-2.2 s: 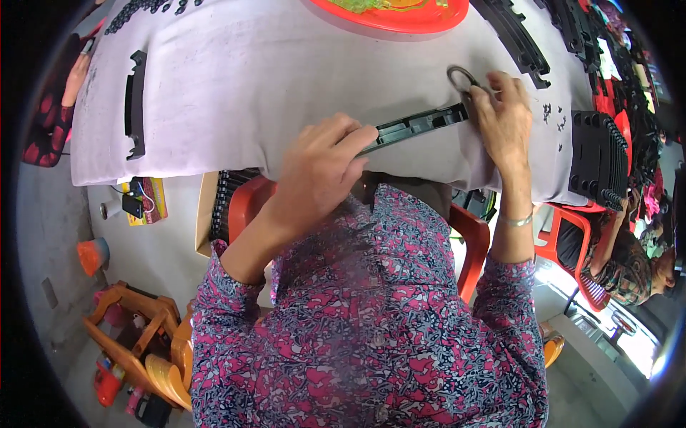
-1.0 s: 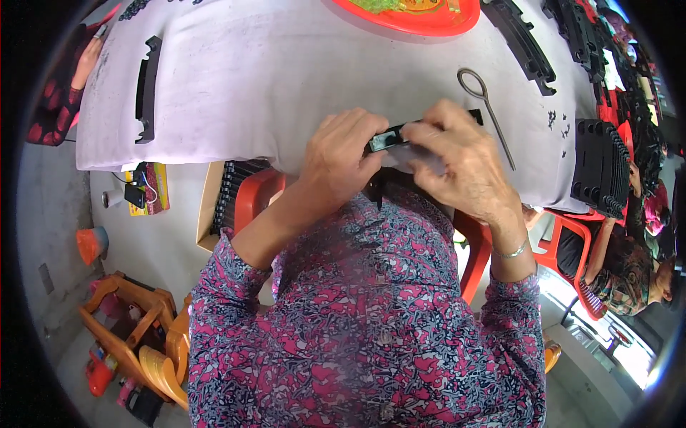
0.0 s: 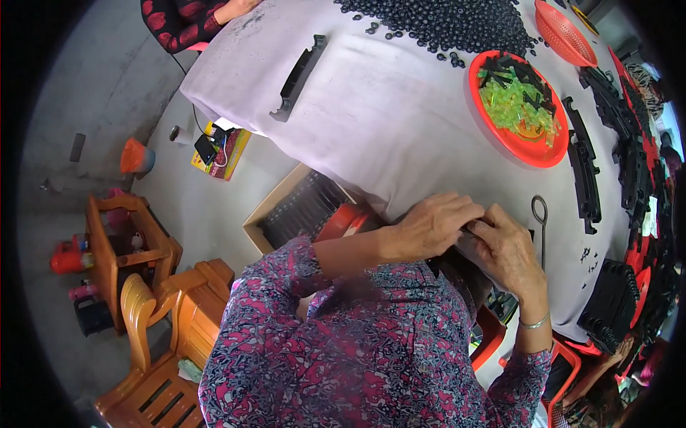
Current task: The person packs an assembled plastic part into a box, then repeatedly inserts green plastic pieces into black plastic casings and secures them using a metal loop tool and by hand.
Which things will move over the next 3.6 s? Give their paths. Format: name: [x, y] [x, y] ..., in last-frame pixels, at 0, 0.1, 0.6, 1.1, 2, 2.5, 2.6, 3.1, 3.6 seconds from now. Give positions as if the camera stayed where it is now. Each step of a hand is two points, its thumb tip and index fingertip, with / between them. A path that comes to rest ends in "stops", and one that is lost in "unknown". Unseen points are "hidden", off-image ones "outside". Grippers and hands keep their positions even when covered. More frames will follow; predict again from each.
long black plastic casing: [467, 228] [469, 206] [320, 71] [313, 71] [309, 75] stops
left hand: [460, 235]/[478, 217] [443, 215]/[459, 188] [312, 97]/[299, 79] [299, 98]/[290, 78] [289, 103]/[276, 92] [291, 103]/[278, 95] [290, 103]/[278, 95] [286, 104]/[274, 97] [281, 100]/[259, 85]
right hand: [474, 243]/[476, 230] [478, 239]/[479, 223] [472, 239]/[473, 234] [471, 235]/[473, 231] [471, 233]/[473, 230] [472, 234]/[475, 230] [472, 234]/[475, 230] [471, 233]/[475, 230] [493, 226]/[494, 222]

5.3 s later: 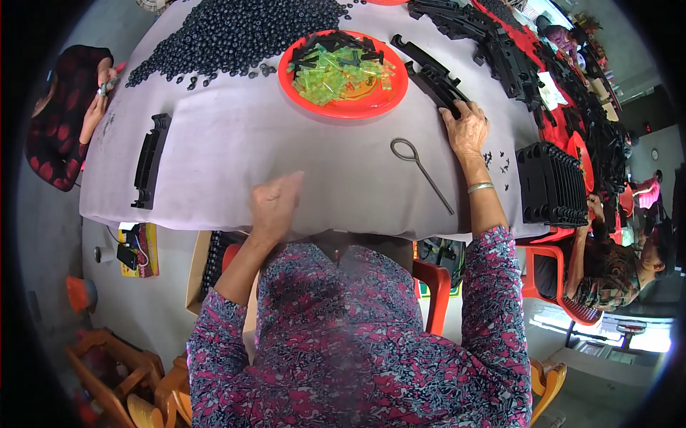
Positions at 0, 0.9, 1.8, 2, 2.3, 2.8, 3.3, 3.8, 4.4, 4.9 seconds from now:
long black plastic casing: [437, 93] [343, 170] [318, 193] [322, 215] [326, 252] [356, 192] [360, 193] [356, 197] [356, 199] [351, 198]
left hand: [296, 175]/[293, 200] [309, 174]/[290, 139] [307, 176]/[304, 155] [319, 184]/[328, 167] [349, 231]/[348, 195] [335, 205]/[339, 181] [334, 207]/[338, 182] [335, 209]/[339, 185] [333, 212]/[337, 186] [347, 209]/[349, 186]
right hand: [442, 112]/[454, 103] [372, 196]/[382, 177] [333, 241]/[345, 217] [345, 233]/[360, 185] [360, 249]/[350, 218] [388, 202]/[395, 181] [383, 106]/[386, 100] [359, 78]/[363, 74] [390, 198]/[382, 193] [378, 199]/[372, 191]

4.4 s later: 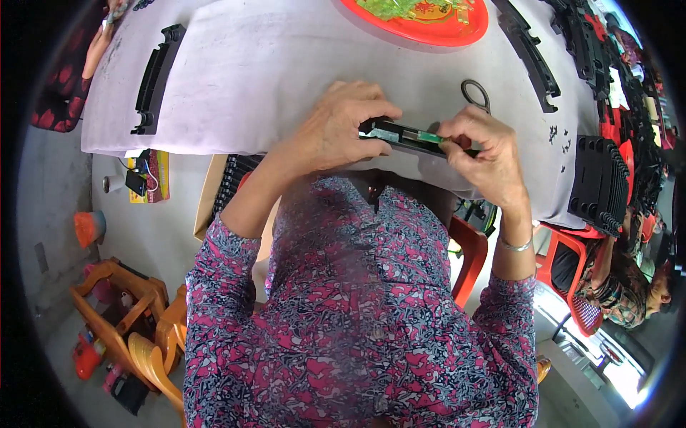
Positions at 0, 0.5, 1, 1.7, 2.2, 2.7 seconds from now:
small green plastic piece: [429, 137] [415, 134] [421, 131] [417, 133] [416, 136] [411, 134]
left hand: [382, 148]/[392, 118] [401, 148]/[407, 121] [416, 136]/[415, 127] [405, 133]/[405, 128] [401, 132]/[402, 121] [395, 132]/[398, 122]
right hand: [453, 146]/[445, 138] [438, 143]/[434, 132] [432, 142]/[428, 131] [428, 143]/[430, 134] [437, 136]/[446, 129] [434, 135]/[436, 129]

